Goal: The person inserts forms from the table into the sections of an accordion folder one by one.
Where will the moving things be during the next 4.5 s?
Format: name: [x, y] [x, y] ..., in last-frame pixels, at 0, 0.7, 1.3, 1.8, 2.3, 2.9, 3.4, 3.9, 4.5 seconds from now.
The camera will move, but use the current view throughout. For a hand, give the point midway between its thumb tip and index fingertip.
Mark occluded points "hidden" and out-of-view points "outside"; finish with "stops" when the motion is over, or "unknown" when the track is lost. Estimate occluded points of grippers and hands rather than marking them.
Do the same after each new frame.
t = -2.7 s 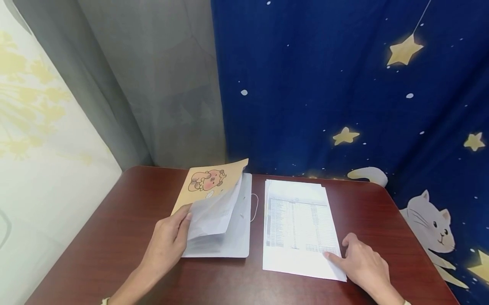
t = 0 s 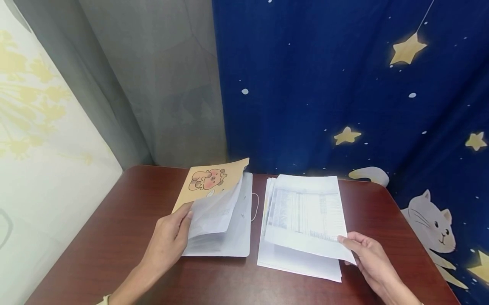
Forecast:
white printed form: [307, 213] [293, 209] [273, 205] [265, 202] [254, 201] [248, 201] [243, 203] [238, 205] [229, 209]
right hand: [333, 240] [320, 233] [302, 227] [290, 224] [281, 221] [271, 220] [261, 220] [253, 220] [242, 219]

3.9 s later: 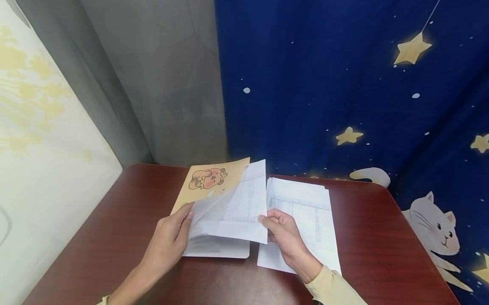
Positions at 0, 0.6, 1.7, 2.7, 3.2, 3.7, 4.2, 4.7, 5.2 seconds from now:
white printed form: [239, 205] [230, 209] [222, 212] [216, 214] stops
right hand: [254, 219] [243, 219] [230, 213] [220, 216] [221, 215] [231, 209] [253, 223] [280, 235] [303, 242]

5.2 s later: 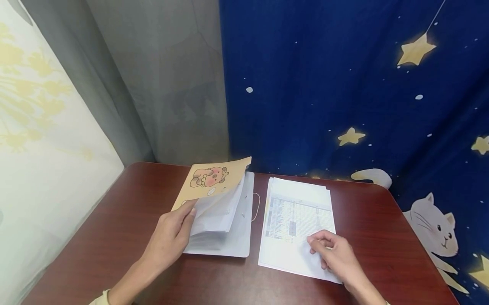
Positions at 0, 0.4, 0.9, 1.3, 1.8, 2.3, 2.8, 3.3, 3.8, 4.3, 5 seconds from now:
white printed form with dark gray block: [301, 225] [301, 225] [301, 225] [301, 226] [301, 227] [302, 227] [304, 228] [304, 228] [303, 224] [308, 215] [290, 209]
right hand: [304, 242] [323, 250] [327, 254] [328, 257] [328, 257] [329, 256] [331, 256] [331, 253] [332, 247] [333, 240] [317, 233]

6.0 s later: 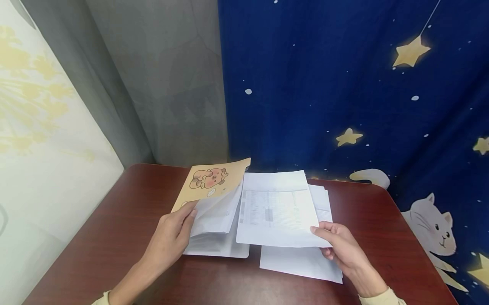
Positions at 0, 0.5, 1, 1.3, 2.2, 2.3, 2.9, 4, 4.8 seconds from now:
white printed form with dark gray block: [279, 210] [274, 206] [275, 204] [271, 204] [255, 202] [253, 203] [247, 202] [241, 202] [233, 204]
right hand: [306, 231] [300, 227] [300, 224] [297, 223] [282, 220] [280, 220] [273, 218] [263, 215] [251, 215]

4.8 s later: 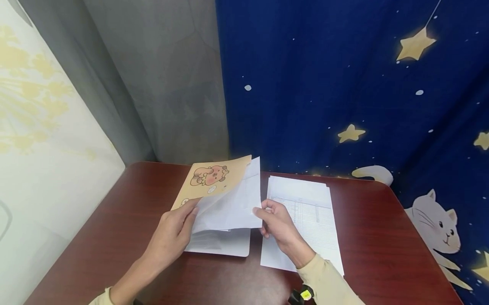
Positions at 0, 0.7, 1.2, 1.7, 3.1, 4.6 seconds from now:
white printed form with dark gray block: [233, 202] [228, 204] [224, 206] [220, 208] [216, 211] [219, 213]
right hand: [252, 213] [243, 213] [237, 212] [231, 214] [222, 216] [248, 217]

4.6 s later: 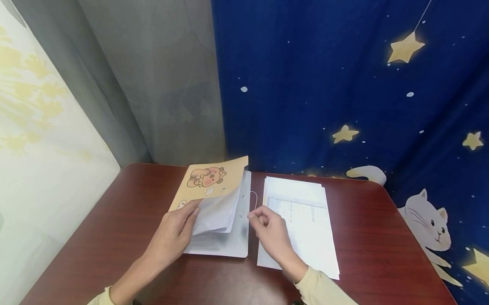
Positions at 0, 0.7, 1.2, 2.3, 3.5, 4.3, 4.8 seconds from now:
white printed form: [297, 225] [297, 225] [297, 225] [299, 225] [300, 225] [302, 217] [302, 210]
right hand: [245, 217] [289, 225] [316, 235] [328, 252] [330, 249] [331, 238] [329, 233]

